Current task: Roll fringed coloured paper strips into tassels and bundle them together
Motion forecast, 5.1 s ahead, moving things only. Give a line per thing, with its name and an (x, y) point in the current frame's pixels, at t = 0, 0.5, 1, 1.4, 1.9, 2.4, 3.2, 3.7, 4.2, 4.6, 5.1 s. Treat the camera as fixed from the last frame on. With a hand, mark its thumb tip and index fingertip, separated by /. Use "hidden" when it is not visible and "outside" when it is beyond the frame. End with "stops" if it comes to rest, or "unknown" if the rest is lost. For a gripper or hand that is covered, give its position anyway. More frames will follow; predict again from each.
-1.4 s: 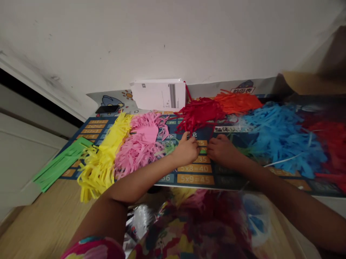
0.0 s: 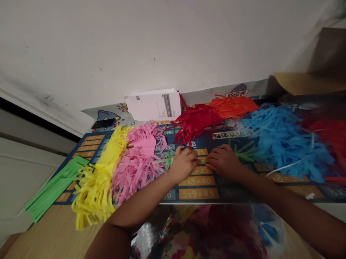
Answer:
green fringed paper tassel: (202, 162) (213, 172) (207, 210) (210, 210) (190, 205) (192, 205) (198, 206) (198, 202) (194, 205) (203, 191) (209, 201)
left hand: (197, 162)/(201, 163) (199, 170)/(205, 168) (205, 188)/(207, 191) (208, 188)/(213, 185) (189, 171)/(190, 179) (200, 177)/(202, 179) (213, 195)/(206, 192) (211, 187)/(210, 185) (206, 186)/(210, 185) (212, 186)/(212, 185) (222, 190)/(220, 191)
right hand: (208, 160)/(207, 162) (205, 166)/(205, 171) (207, 192)/(210, 190) (208, 188)/(211, 191) (239, 138)/(236, 139) (223, 165)/(222, 165) (211, 193)/(212, 190) (211, 185)/(209, 185) (214, 185)/(213, 184) (216, 188)/(214, 188) (319, 116)/(327, 128)

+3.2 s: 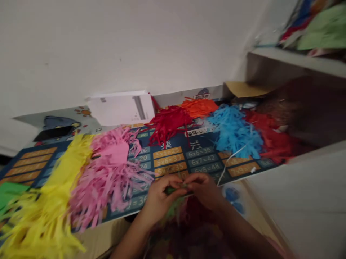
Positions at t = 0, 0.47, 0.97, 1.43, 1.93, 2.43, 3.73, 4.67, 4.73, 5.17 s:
green fringed paper tassel: (174, 203) (174, 198) (171, 203) (179, 187) (182, 194) (200, 242) outside outside outside outside
white string: (228, 160) (228, 160) (228, 160) (228, 160) (228, 160) (237, 162) outside outside stops
left hand: (187, 188)/(181, 187) (184, 181)/(184, 180) (181, 181)/(184, 180) (185, 180)/(186, 180) (193, 181)/(192, 183) (204, 222)/(203, 228) outside outside outside outside
right hand: (185, 187)/(186, 184) (185, 179)/(184, 180) (188, 180)/(187, 179) (189, 182)/(188, 182) (254, 113)/(259, 121) (250, 158)/(245, 159) outside outside outside outside

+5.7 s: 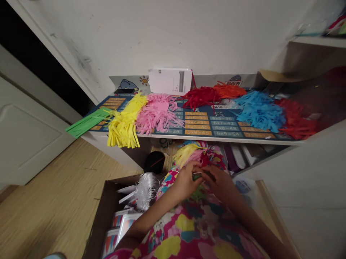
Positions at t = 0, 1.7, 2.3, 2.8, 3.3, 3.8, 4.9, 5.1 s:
green fringed paper tassel: (198, 189) (192, 170) (182, 166) (178, 164) (172, 158) hidden (265, 165) (261, 169)
bunch of multicoloured paper tassels: (195, 155) (211, 178) (204, 178) (199, 169) (190, 166) (204, 170) (239, 176) (231, 174)
white string: hidden (224, 164) (205, 155) (209, 146) (257, 124) (229, 162) (268, 160) (265, 165)
left hand: (201, 178)/(200, 166) (214, 160)/(212, 161) (201, 158)/(200, 158) (209, 156)/(206, 156) (196, 150)/(193, 152) (225, 160)/(225, 162) (206, 174)/(207, 171) (200, 156)/(199, 153)
right hand: (202, 174)/(198, 171) (228, 171)/(224, 158) (208, 160)/(209, 165) (210, 144)/(210, 152) unknown

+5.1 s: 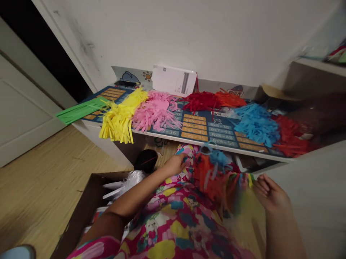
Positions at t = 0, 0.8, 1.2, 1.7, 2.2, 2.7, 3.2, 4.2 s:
green fringed paper tassel: (251, 180) (228, 177) (228, 180) (227, 184) (227, 188) (232, 170) (236, 160) hidden
bunch of multicoloured paper tassels: (222, 181) (208, 184) (219, 193) (204, 186) (207, 189) (209, 166) (210, 156) (207, 180)
white string: (256, 177) (190, 163) (206, 169) (226, 177) (194, 170) (197, 143) (203, 132) (192, 185)
left hand: (193, 160)/(193, 156) (172, 146)/(172, 149) (221, 176)/(222, 172) (219, 178)/(217, 179) (190, 170)/(191, 169) (197, 144)/(194, 145) (204, 133)/(198, 141) (214, 183)/(225, 168)
right hand: (263, 173)/(261, 178) (240, 170)/(240, 175) (226, 168)/(226, 175) (253, 183)/(255, 176) (231, 180)/(230, 185) (237, 161)/(235, 167) (239, 148)/(237, 154) (224, 171)/(222, 175)

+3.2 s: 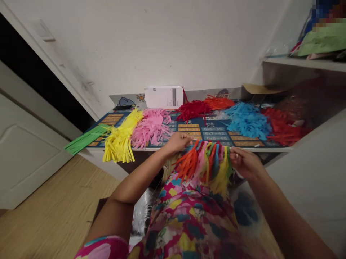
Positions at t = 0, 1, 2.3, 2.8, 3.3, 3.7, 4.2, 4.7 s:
green fringed paper tassel: (229, 163) hidden (149, 174) (168, 185) (187, 196) (188, 194) (204, 174) (198, 176)
bunch of multicoloured paper tassels: (205, 163) (207, 187) (159, 160) (177, 171) (196, 182) (197, 184) (211, 182) (205, 184)
white string: (195, 142) (194, 196) (204, 166) (211, 172) (218, 178) (216, 167) hidden hidden
left hand: (195, 142)/(193, 151) (214, 190)/(223, 172) (165, 152)/(166, 153) unknown
right hand: (229, 151)/(230, 157) (221, 176)/(220, 180) (249, 183)/(247, 185) unknown

